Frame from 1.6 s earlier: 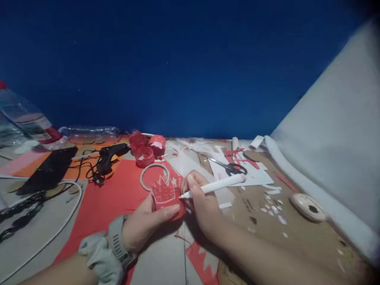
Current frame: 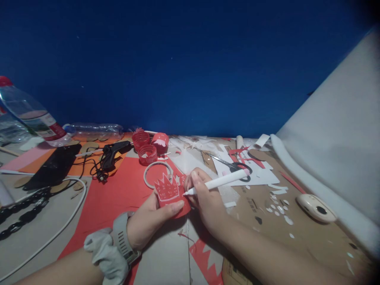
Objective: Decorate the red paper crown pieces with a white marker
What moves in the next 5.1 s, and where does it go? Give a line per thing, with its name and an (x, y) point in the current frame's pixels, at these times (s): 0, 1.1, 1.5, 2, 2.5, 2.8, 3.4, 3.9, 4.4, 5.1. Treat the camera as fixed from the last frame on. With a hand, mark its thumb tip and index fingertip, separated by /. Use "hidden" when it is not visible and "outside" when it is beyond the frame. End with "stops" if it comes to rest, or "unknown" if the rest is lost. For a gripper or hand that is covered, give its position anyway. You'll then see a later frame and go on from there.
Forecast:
red paper crown piece with white drawings: (172, 196) (175, 195) (174, 194) (179, 189) (178, 193) (176, 195) stops
white marker with pink end: (217, 182) (222, 182) (226, 198) (223, 182) (230, 196) (229, 195) (232, 204) (226, 201) stops
left hand: (183, 201)/(184, 185) (188, 211)/(180, 193) (188, 212)/(169, 177) (176, 195)/(166, 174) (179, 193)/(168, 176) (184, 198)/(168, 177) (184, 202)/(174, 180) stops
right hand: (192, 171)/(191, 191) (207, 165)/(198, 182) (207, 183)/(192, 195) (209, 164)/(198, 181) (208, 179)/(196, 193) (206, 178)/(195, 192) (189, 186)/(194, 200) (183, 189)/(192, 203) (184, 187)/(192, 201) (185, 187)/(190, 200)

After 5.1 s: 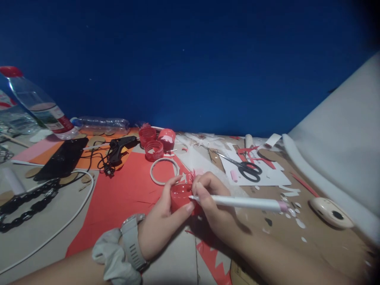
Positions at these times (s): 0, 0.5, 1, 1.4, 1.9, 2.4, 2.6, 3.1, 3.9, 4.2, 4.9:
white marker with pink end: (239, 202) (240, 200) (243, 198) (247, 202) (246, 201) (241, 206) (244, 202) (245, 215) (248, 202) (246, 200) (245, 189)
left hand: (192, 199)/(181, 177) (192, 199)/(180, 178) (192, 196)/(174, 174) (195, 205)/(177, 176) (195, 199)/(177, 182) (192, 199)/(182, 182) (189, 192)/(185, 179) (183, 187)/(194, 193) (182, 184)/(192, 177) (182, 184)/(193, 176) (180, 182)/(194, 179)
right hand: (196, 184)/(199, 198) (199, 183)/(200, 196) (217, 180)/(205, 189) (220, 182)/(206, 190) (218, 177)/(208, 187) (219, 195)/(201, 203) (215, 180)/(205, 193) (219, 199)/(202, 207) (205, 180)/(202, 195) (204, 180)/(203, 195) (212, 171)/(204, 190)

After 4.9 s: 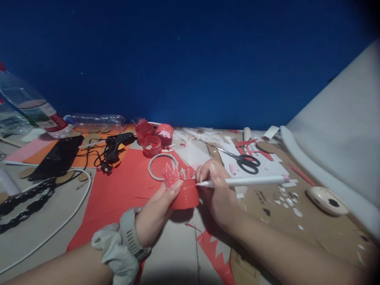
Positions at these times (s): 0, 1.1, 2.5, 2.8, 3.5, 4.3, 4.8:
red paper crown piece with white drawings: (182, 188) (183, 190) (179, 190) (178, 185) (175, 186) (170, 169) (171, 172)
white marker with pink end: (243, 181) (241, 182) (250, 206) (236, 191) (237, 194) (238, 196) (229, 192)
left hand: (178, 177)/(192, 174) (180, 179)/(192, 178) (173, 175)/(180, 173) (166, 170)/(185, 171) (177, 175)/(188, 177) (168, 168)/(177, 163) (153, 164)/(173, 159)
right hand: (210, 165)/(203, 184) (206, 164)/(200, 184) (217, 184)/(203, 195) (212, 175)/(197, 186) unknown

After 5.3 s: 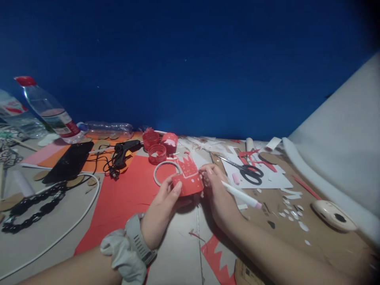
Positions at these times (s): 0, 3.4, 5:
red paper crown piece with white drawings: (187, 178) (184, 189) (185, 188)
white marker with pink end: (234, 192) (255, 224) (245, 205)
left hand: (181, 182)/(184, 176) (178, 177)/(192, 176) (174, 177)/(192, 176)
right hand: (206, 165)/(202, 174) (218, 197)/(208, 209) (203, 183)/(205, 198)

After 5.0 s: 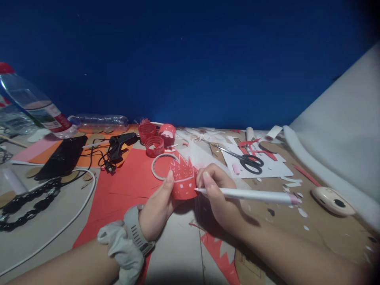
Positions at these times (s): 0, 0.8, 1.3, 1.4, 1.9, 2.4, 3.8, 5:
red paper crown piece with white drawings: (183, 180) (183, 179) (182, 177) (182, 177) (183, 178) (179, 174) (166, 167) (175, 177)
white marker with pink end: (247, 195) (244, 193) (244, 188) (238, 179) (242, 184) (241, 181) (206, 201) (239, 204)
left hand: (172, 170)/(191, 168) (179, 169)/(192, 167) (173, 165)/(191, 166) (173, 165)/(191, 166) (173, 167)/(191, 166) (165, 164)/(185, 163) (145, 160)/(174, 163) (168, 164)/(184, 166)
right hand: (202, 174)/(204, 190) (201, 174)/(204, 189) (205, 167)/(205, 184) (206, 164)/(205, 181) (203, 167)/(205, 184) (211, 160)/(205, 177) (179, 185)/(176, 191) (207, 184)/(198, 190)

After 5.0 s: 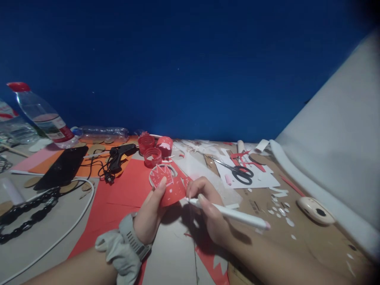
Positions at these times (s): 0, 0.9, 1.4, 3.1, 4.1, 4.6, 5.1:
red paper crown piece with white drawings: (172, 188) (175, 192) (175, 191) (164, 185) (165, 183) stops
white marker with pink end: (227, 212) (224, 197) (229, 205) (205, 202) (209, 193) (209, 190) (212, 186)
left hand: (166, 175)/(181, 177) (171, 183)/(180, 180) (171, 179)/(182, 177) (163, 174)/(167, 175) (162, 177)/(165, 175) (162, 178)/(165, 176) (166, 179)/(164, 172)
right hand: (200, 194)/(193, 200) (193, 183)/(196, 198) (204, 189)/(196, 203) (189, 193)/(185, 194) (193, 182)/(192, 187) (195, 178)/(194, 184) (200, 173)/(197, 176)

